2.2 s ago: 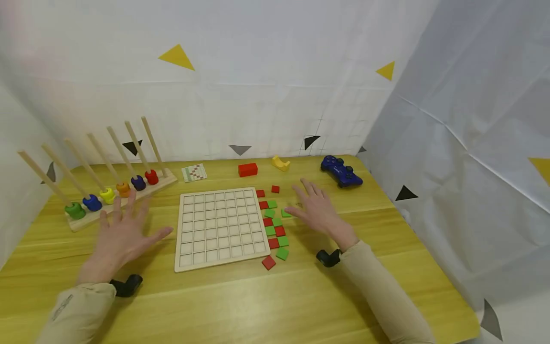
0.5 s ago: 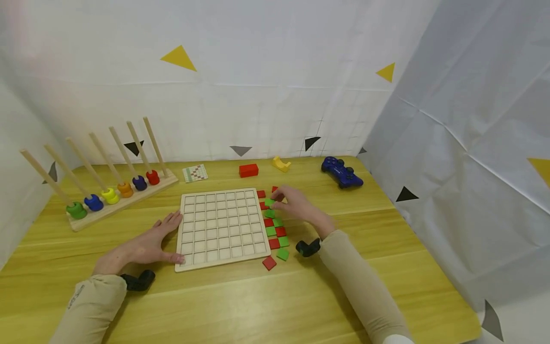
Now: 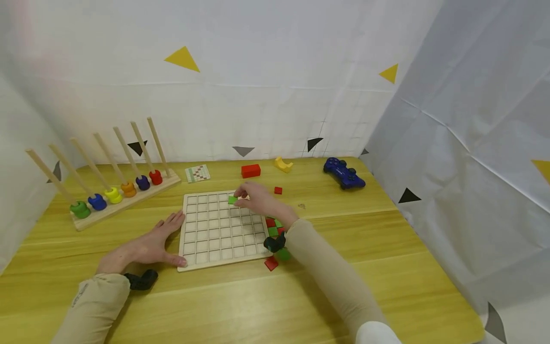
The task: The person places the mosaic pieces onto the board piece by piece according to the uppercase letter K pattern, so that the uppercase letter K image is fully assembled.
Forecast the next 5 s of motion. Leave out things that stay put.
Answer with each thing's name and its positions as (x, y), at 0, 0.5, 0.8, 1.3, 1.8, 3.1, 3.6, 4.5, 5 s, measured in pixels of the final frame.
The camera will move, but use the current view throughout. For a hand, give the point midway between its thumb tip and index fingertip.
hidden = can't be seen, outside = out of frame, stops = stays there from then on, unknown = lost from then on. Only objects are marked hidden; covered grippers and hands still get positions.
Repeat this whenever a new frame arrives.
green square mosaic tile: (233, 200) (209, 200) (204, 198) stops
right hand: (240, 201) (217, 200) (212, 199) (210, 199) (209, 199) (245, 192) (271, 195) (282, 205) (284, 209)

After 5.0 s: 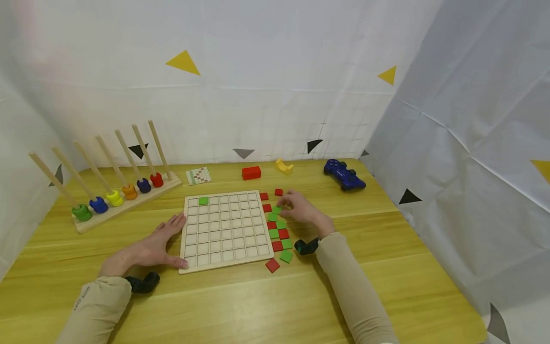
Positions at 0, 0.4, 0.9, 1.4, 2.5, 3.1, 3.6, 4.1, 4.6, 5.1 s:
green square mosaic tile: (277, 210) (278, 210) (279, 210) (278, 209) (216, 204) (203, 208) stops
right hand: (284, 210) (285, 211) (286, 210) (286, 210) (225, 204) (212, 208) (210, 210) (210, 211) (211, 208) (226, 206)

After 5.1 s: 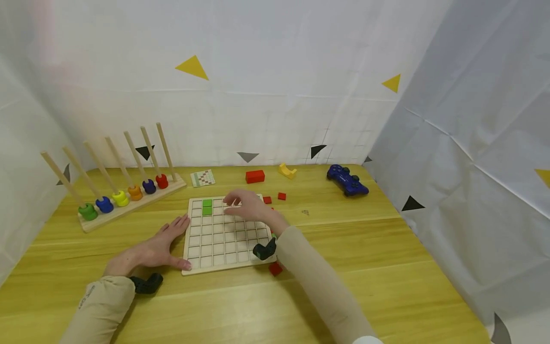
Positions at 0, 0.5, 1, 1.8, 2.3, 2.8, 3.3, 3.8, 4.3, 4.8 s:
green square mosaic tile: (275, 220) (275, 220) (275, 220) (274, 220) (278, 217) (279, 217) (280, 216) (261, 207) (225, 211) (208, 218)
right hand: (230, 208) (260, 214) (279, 215) (281, 220) (284, 218) (285, 218) (286, 217) (269, 208) (233, 212) (215, 219)

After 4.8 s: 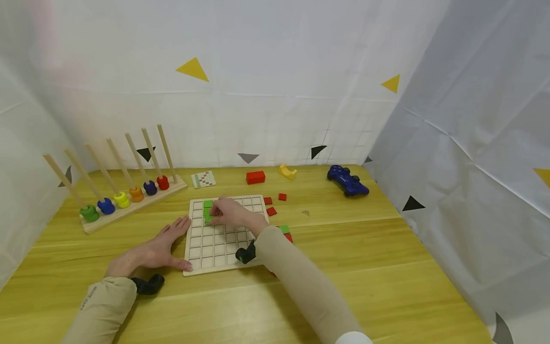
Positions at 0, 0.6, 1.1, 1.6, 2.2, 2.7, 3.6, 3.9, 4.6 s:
right hand: (216, 219) (214, 223) (215, 222) (215, 221) (215, 222) (215, 222) (263, 211) (284, 221) (291, 227)

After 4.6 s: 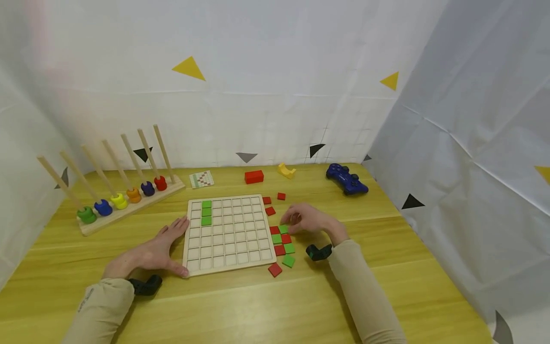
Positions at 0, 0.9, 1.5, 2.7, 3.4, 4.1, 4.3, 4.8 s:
green square mosaic tile: (284, 229) (283, 227) (283, 222) (206, 230) stops
right hand: (290, 227) (291, 226) (291, 223) (214, 231) (215, 232) (219, 223) (232, 221) (267, 227)

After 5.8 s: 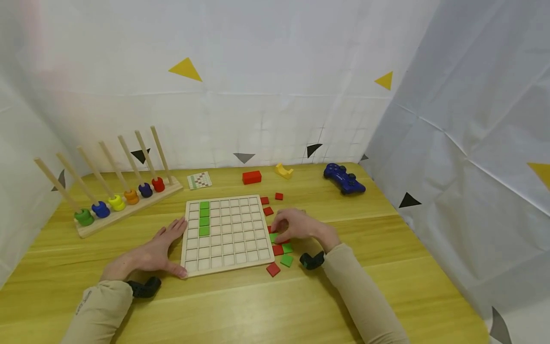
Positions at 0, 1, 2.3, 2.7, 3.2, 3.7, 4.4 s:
green square mosaic tile: (273, 237) (274, 232) (275, 229) (272, 226) (253, 219) (209, 233) (203, 241)
right hand: (279, 238) (281, 233) (281, 230) (280, 227) (261, 223) (218, 234) (212, 241)

